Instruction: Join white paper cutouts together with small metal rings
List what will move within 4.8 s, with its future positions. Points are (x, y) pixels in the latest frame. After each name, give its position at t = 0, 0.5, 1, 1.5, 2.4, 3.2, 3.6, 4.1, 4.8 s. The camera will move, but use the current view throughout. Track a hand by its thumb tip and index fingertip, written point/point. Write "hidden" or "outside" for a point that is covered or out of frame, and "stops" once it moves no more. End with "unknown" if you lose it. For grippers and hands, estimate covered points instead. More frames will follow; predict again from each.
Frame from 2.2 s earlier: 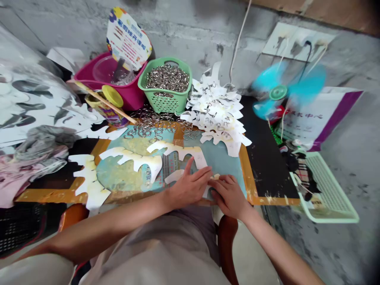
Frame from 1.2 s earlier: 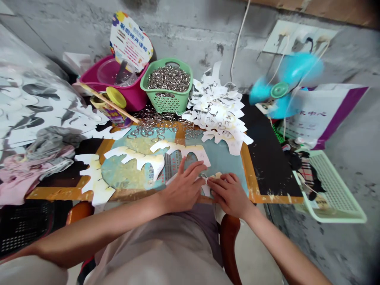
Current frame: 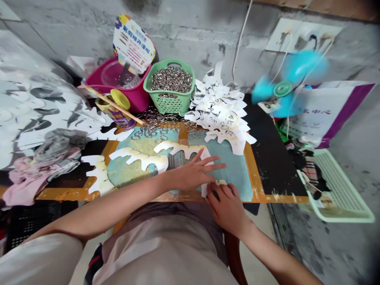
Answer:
left hand: (205, 179)/(214, 182) (199, 185)/(205, 185) (210, 183)/(210, 184) (203, 184)/(204, 186) (200, 186)/(204, 185) (204, 192)/(204, 186) (208, 187)/(204, 185) (201, 201)/(206, 188) (205, 188)/(200, 191)
right hand: (209, 200)/(206, 187) (210, 199)/(205, 185) (210, 200)/(206, 186) (214, 188)/(205, 180) (233, 176)/(231, 162) (211, 188)/(210, 184) (209, 185)/(212, 188) (219, 181)/(216, 181) (210, 188)/(210, 178)

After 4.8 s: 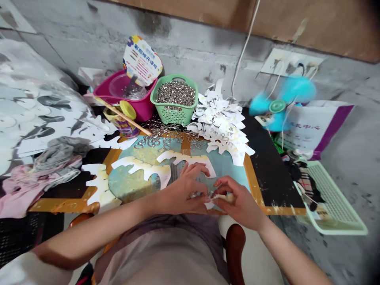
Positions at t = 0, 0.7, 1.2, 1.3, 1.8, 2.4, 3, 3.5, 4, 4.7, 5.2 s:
white notched paper cutout: (210, 203) (196, 202) (197, 191) (198, 192) (202, 195) (202, 193) (197, 192) (195, 198) (194, 208) (189, 214) (188, 215)
small metal ring: (211, 195) (198, 192) (196, 185) (196, 185) (197, 185) (197, 185) (197, 185) (196, 190) (195, 201) (192, 209) hidden
small metal ring: hidden hidden hidden hidden hidden (230, 138) (233, 156) (209, 219) (218, 215) (202, 213) (201, 216)
left hand: (210, 199)/(204, 202) (195, 194)/(192, 196) (196, 209)/(203, 197) (197, 211)/(204, 196) (201, 213)/(202, 197) (197, 209)/(201, 198) (191, 210)/(193, 200) (203, 229)/(201, 235) (202, 229)/(197, 220) (204, 233)/(196, 223) (202, 234)/(196, 220)
right hand: (214, 199)/(214, 189) (199, 205)/(204, 204) (201, 193)/(206, 192) (204, 195)/(209, 187) (220, 209)/(216, 191) (228, 137)/(229, 134) (234, 157)/(234, 156) (208, 216)/(208, 219) (220, 220)/(221, 206) (203, 218)/(204, 214) (202, 221)/(202, 217)

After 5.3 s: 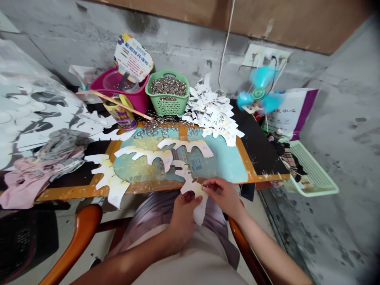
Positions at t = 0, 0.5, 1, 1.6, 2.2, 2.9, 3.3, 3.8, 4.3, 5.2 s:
white notched paper cutout: (192, 186) (196, 175) (207, 173) (210, 174) (210, 174) (211, 174) (211, 173) (210, 176) stops
small metal ring: (204, 186) (209, 171) hidden hidden (214, 168) hidden hidden hidden hidden hidden
left hand: (206, 196)/(199, 189) (213, 216)/(209, 193) (210, 169)/(212, 163) (210, 169)/(211, 175) (208, 169)/(212, 174) (207, 172)/(214, 174) (205, 173)/(213, 171) (209, 168)/(210, 169) (206, 168)/(212, 165) (208, 168)/(210, 170)
right hand: (205, 188)/(204, 186) (212, 173)/(209, 175) (214, 169)/(211, 171) (218, 171)/(211, 171) (219, 171)/(211, 166) (225, 174)/(214, 169) (220, 176)/(214, 163) (220, 177)/(215, 165) (218, 183)/(210, 173) (217, 183)/(209, 172)

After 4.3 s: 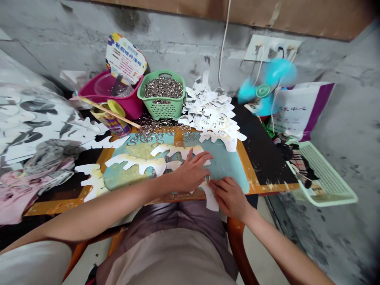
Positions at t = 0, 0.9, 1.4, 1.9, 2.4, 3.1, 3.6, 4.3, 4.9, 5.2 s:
left hand: (202, 178)/(208, 175) (203, 178)/(206, 180) (201, 182)/(202, 186) (207, 177)/(215, 177) (199, 180)/(204, 182) (202, 181)/(206, 184) (203, 181)/(206, 183) (205, 180)/(203, 183) (202, 183)/(203, 185) (196, 189)/(204, 186)
right hand: (215, 195)/(206, 184) (214, 195)/(205, 183) (215, 195)/(206, 183) (214, 196)/(206, 183) (213, 193)/(203, 179) (231, 170)/(234, 162) (214, 186)/(210, 176) (211, 182)/(210, 184) (212, 184)/(210, 185) (221, 184)/(217, 181)

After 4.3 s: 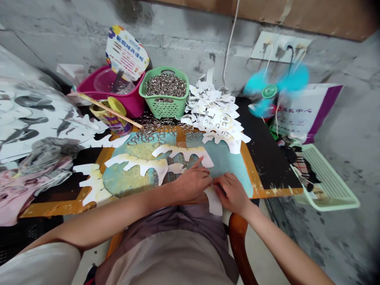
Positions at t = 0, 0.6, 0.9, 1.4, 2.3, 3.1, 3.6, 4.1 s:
white notched paper cutout: (210, 191) (210, 195) (210, 190) (210, 192) (206, 206) (204, 198) (202, 183) (211, 192)
small metal ring: hidden (210, 182) (210, 181) (211, 183) (210, 189) (208, 183) (217, 175) (223, 184)
left hand: (208, 183)/(207, 185) (206, 186)/(206, 188) (200, 192)/(207, 189) (208, 185)/(208, 181) (205, 194)/(201, 205) (205, 189)/(201, 197) (180, 169)/(184, 170) (195, 190)/(198, 183)
right hand: (215, 186)/(214, 188) (215, 187)/(213, 188) (225, 188)/(221, 185) (217, 186)/(216, 189) (214, 209)/(217, 214) (217, 190)/(213, 194) (216, 177)/(213, 177) (227, 183)/(226, 171)

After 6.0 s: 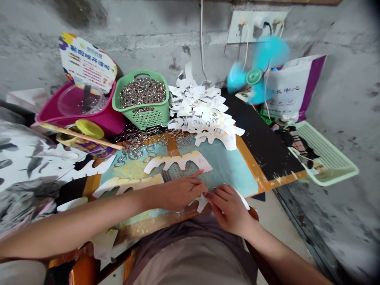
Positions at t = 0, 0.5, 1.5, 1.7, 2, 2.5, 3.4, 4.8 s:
white notched paper cutout: (203, 201) (203, 202) (204, 204) (204, 204) (209, 199) (219, 180) (236, 163) (237, 168)
left hand: (195, 194)/(203, 200) (195, 205)/(205, 201) (201, 200)/(202, 202) (199, 209)/(203, 202) (196, 215)/(202, 200) (188, 219)/(199, 206) (225, 175)/(231, 169) (221, 184)/(221, 179)
right hand: (212, 203)/(204, 199) (210, 201)/(207, 200) (210, 198)/(208, 202) (210, 206)/(206, 203) (216, 189)/(213, 182) (224, 180)/(226, 178) (238, 167)/(234, 158) (260, 169)/(264, 155)

